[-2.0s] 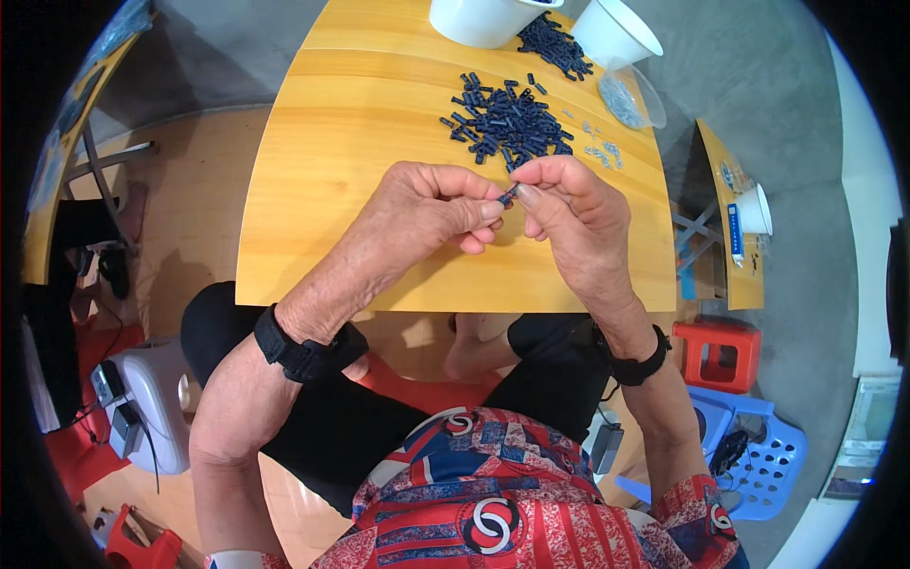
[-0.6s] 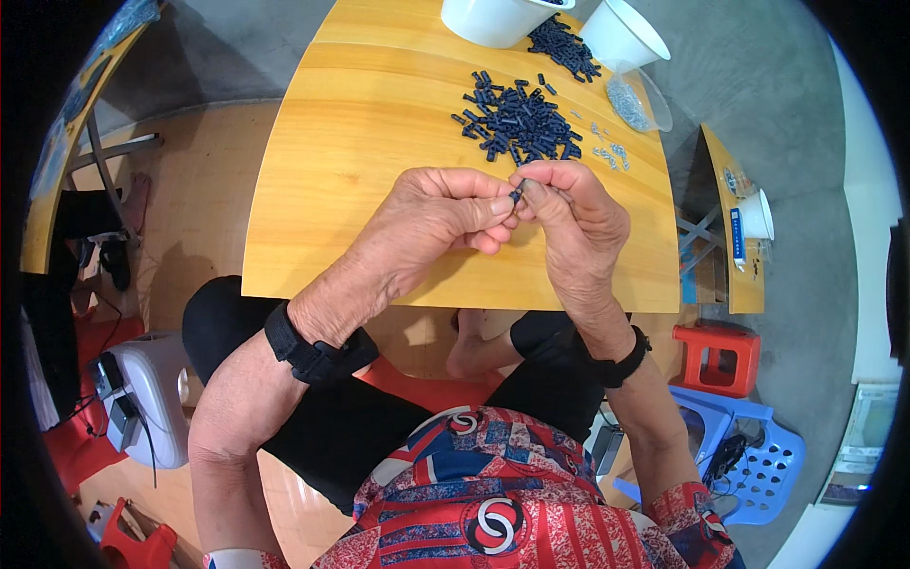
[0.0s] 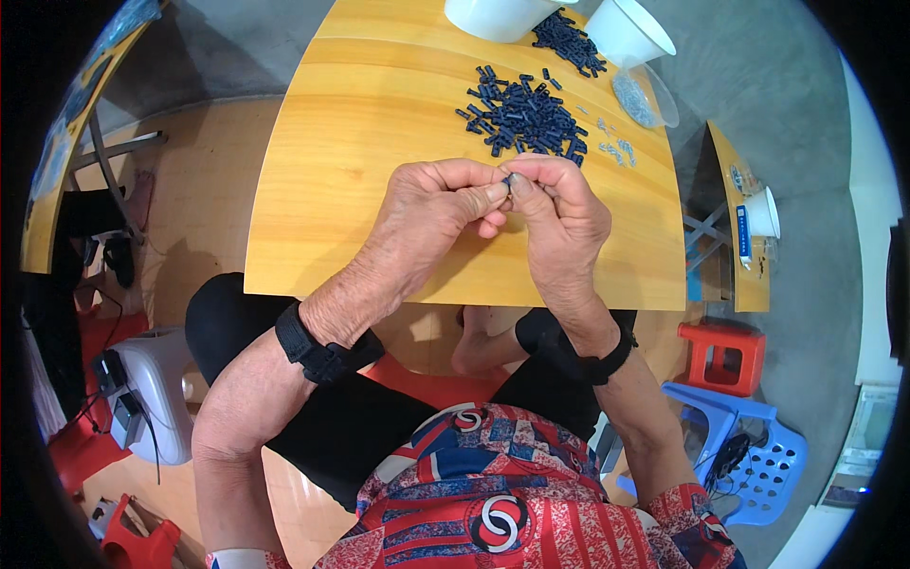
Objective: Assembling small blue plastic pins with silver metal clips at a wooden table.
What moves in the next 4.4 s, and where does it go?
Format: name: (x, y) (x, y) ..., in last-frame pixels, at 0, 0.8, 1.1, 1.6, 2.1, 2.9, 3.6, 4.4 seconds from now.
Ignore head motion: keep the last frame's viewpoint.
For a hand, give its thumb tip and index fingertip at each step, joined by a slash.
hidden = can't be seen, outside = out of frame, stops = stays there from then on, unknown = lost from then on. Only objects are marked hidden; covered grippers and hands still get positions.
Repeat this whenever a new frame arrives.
dark blue plastic sleeve: (508, 184) (504, 177) (500, 190) (514, 184) (518, 205) (518, 207) (512, 208) hidden
dark blue plastic pin: (509, 178) (507, 171) (511, 174) (517, 179) (521, 201) (521, 204) (518, 202) hidden
left hand: (502, 189)/(513, 190) (497, 179)/(507, 186) (499, 196)/(507, 200) (502, 191)/(511, 193) (508, 212)/(515, 212) (507, 211)/(516, 219) (505, 211)/(513, 225) (495, 233)/(505, 240)
right hand: (519, 180)/(519, 170) (520, 188)/(519, 162) (513, 192)/(510, 179) (518, 210)/(526, 166) (514, 230)/(539, 215) (517, 228)/(540, 220) (506, 230)/(540, 214) (497, 251)/(515, 243)

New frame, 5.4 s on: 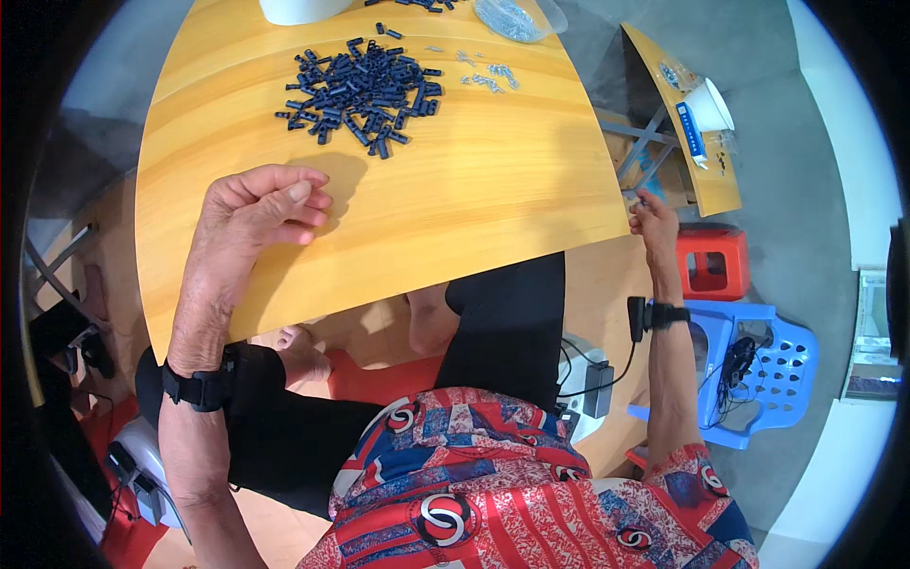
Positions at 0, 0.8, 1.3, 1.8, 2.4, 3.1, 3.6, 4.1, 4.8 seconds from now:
dark blue plastic sleeve: (323, 137) (323, 137) (323, 137) (323, 137) (323, 137) (320, 169) (303, 153) (327, 167) (343, 195)
dark blue plastic pin: hidden hidden hidden (342, 140) hidden hidden hidden (439, 143) (462, 146)
left hand: (307, 182)/(323, 183) (328, 200)/(340, 197) (334, 209)/(345, 205) (318, 198)/(327, 197) (309, 193)/(319, 190) (290, 182)/(302, 171) (297, 159)/(313, 155) (324, 177)/(336, 173) (338, 203)/(342, 204)
right hand: (640, 204)/(639, 191) (516, 115)/(500, 98) (346, 117)/(344, 118) (357, 127)/(352, 121) (357, 138)/(351, 132) (348, 167)/(340, 157) (320, 156)/(311, 142) (445, 141)/(439, 134) (482, 120)/(484, 112)

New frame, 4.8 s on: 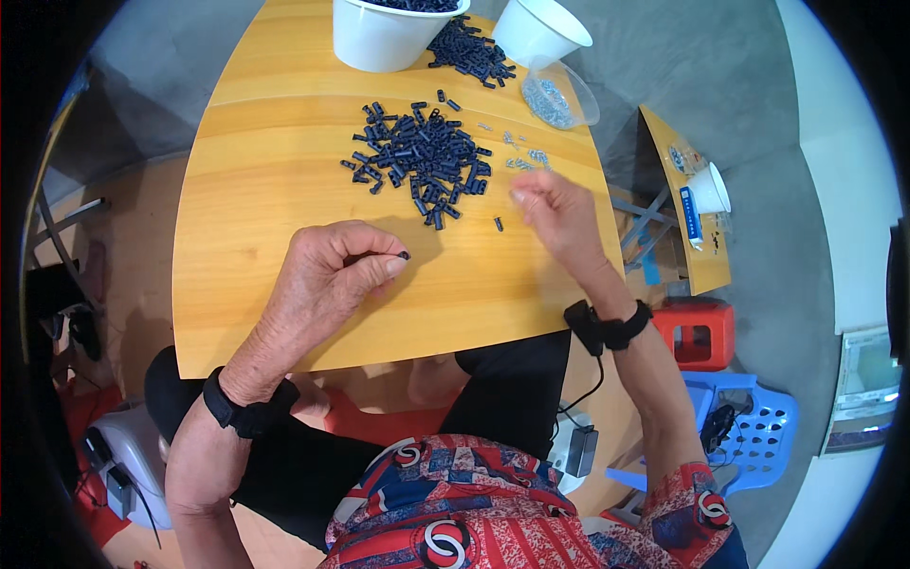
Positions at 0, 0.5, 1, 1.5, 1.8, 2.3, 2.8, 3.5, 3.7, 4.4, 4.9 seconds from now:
dark blue plastic sleeve: (404, 256) (404, 262) (409, 256) (406, 243) (406, 241) (404, 252) (403, 246) (400, 239) (400, 245) (402, 278) (395, 263)
dark blue plastic pin: (498, 223) (498, 223) (498, 223) (498, 223) (498, 223) (498, 223) (498, 223) (498, 223) (498, 223) (498, 223) (471, 242)
small silver metal spring: hidden hidden (498, 191) (438, 231) (419, 234) (404, 251) (402, 245) (399, 236) (400, 245) (403, 280) (396, 266)
left hand: (398, 262)/(398, 262) (400, 270)/(397, 273) (404, 263)/(407, 263) (399, 250)/(405, 246) (396, 249)/(402, 244) (398, 259)/(404, 255) (395, 258)/(404, 255) (389, 248)/(396, 243) (390, 250)/(396, 246) (393, 285)/(398, 283) (388, 270)/(393, 267)
right hand: (518, 202)/(520, 195) (518, 168)/(519, 166) (506, 191)/(503, 191) (447, 228)/(433, 216) (427, 230)/(422, 221) (418, 249)/(416, 239) (411, 252)/(405, 247) (425, 243)/(415, 232) (425, 250)/(414, 239) (483, 265)/(477, 255) (503, 211)/(511, 205)

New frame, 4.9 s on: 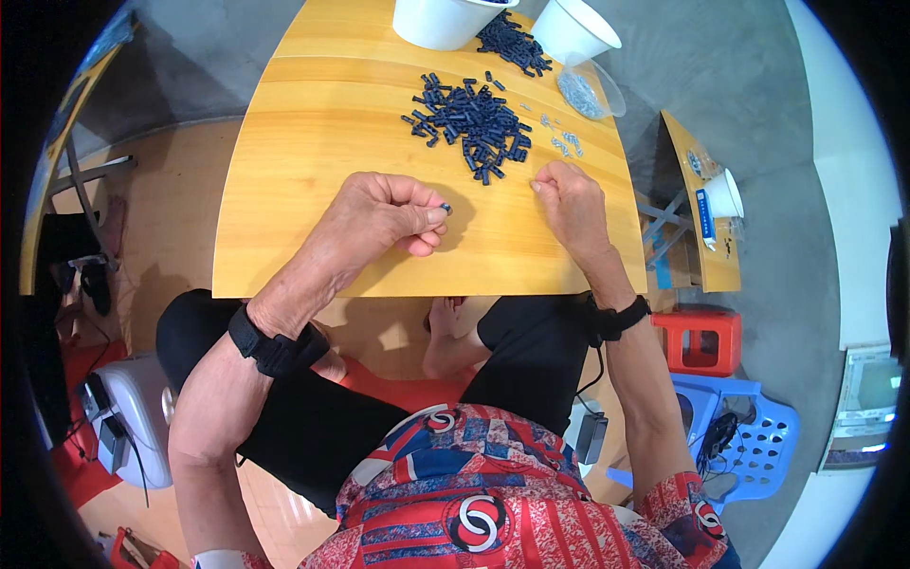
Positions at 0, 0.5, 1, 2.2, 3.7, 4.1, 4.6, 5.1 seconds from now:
dark blue plastic sleeve: (445, 209) (465, 212) (465, 210) (460, 200) (460, 196) (461, 214) (469, 205) (536, 210)
dark blue plastic pin: (511, 197) (486, 210) (473, 203) (468, 193) (463, 189) (465, 210) (472, 202) (538, 207)
small silver metal spring: (448, 209) (468, 212) hidden hidden hidden hidden hidden hidden
left hand: (441, 210)/(443, 212) (457, 215)/(463, 215) (459, 210)/(465, 214) (456, 203)/(459, 206) (456, 201)/(462, 203) (455, 219)/(459, 217) (461, 209)/(471, 222) (451, 239)/(461, 249)
right hand: (538, 182)/(546, 178) (493, 196)/(487, 194) (478, 186)/(473, 188) (477, 180)/(473, 180) (476, 198)/(473, 181) (460, 236)/(480, 220) (469, 227)/(494, 229) (456, 266)/(480, 255)

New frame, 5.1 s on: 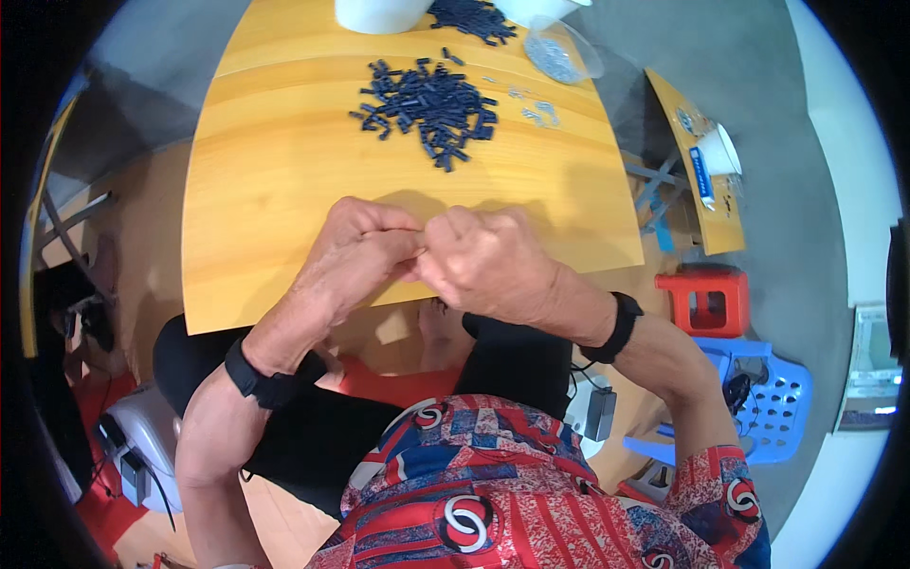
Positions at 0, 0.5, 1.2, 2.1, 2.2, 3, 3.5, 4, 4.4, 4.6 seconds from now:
dark blue plastic sleeve: (502, 195) (575, 195) hidden hidden hidden hidden hidden hidden hidden hidden
dark blue plastic pin: (505, 190) (579, 190) hidden hidden hidden hidden hidden hidden hidden hidden
dark blue plastic sleeve: hidden (377, 136) (377, 136) (377, 136) (377, 136) (377, 136) (377, 136) (431, 189) (425, 188) (422, 188)
left hand: (414, 238)/(428, 246) (406, 203)/(417, 217) (358, 167)/(370, 177) (374, 172)/(388, 181) (369, 171)/(384, 180) (370, 175)/(380, 185) (364, 173)/(373, 179) (366, 182)/(373, 183) (379, 188)/(384, 190) (378, 190)/(383, 192)
right hand: (424, 266)/(448, 250) (579, 212)/(588, 178) (619, 209)/(621, 206) (382, 109)/(377, 108) (375, 109)/(369, 107) (416, 129)/(415, 125) (423, 177)/(416, 159) (449, 196)/(452, 191) (480, 162)/(479, 150) (478, 163)/(476, 146)

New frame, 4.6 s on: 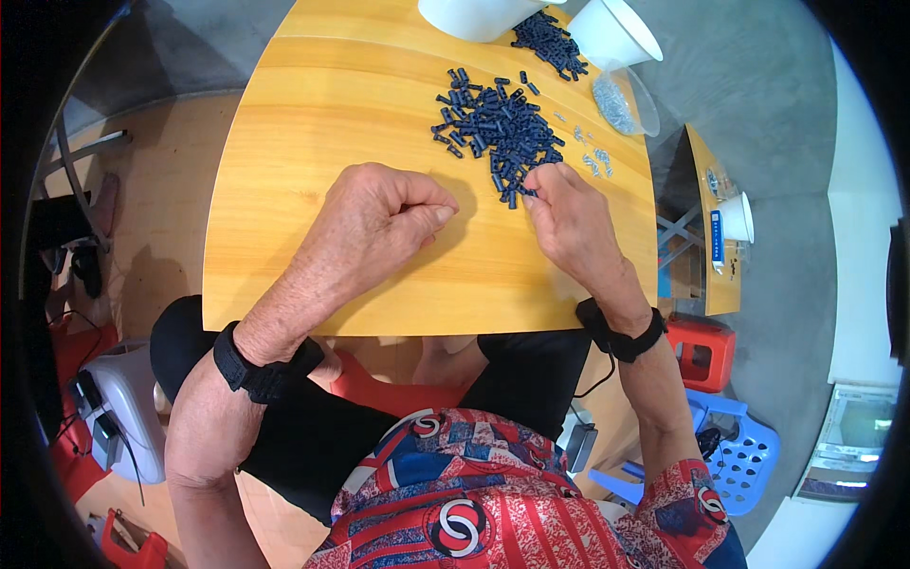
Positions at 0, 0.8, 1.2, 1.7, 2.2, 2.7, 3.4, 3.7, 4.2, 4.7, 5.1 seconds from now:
dark blue plastic sleeve: (493, 224) (484, 222) (486, 227) (494, 239) (489, 230) (503, 230) (495, 253) (492, 262) (490, 260) (489, 257) (502, 250)
dark blue plastic pin: (529, 192) (504, 216) (504, 223) (554, 210) (534, 215) (503, 249) (564, 206) (555, 204) (560, 204) (560, 204) hidden
left hand: (443, 213)/(444, 213) (478, 211)/(486, 213) (483, 227)/(494, 224) (484, 245)/(490, 237) (484, 236)/(490, 229) (488, 224)/(495, 214) (489, 254)/(489, 250) (483, 261)/(485, 257) (480, 263)/(482, 261) (480, 256)/(484, 257) (494, 248)/(497, 246)
right hand: (537, 201)/(540, 185) (499, 230)/(505, 210) (504, 233)/(507, 216) (554, 218)/(559, 205) (542, 224)/(548, 212) (507, 266)/(518, 239) (568, 213)/(574, 206) (558, 213)/(565, 202) (609, 185)/(614, 179) (607, 187)/(607, 186) (571, 233)/(559, 224)

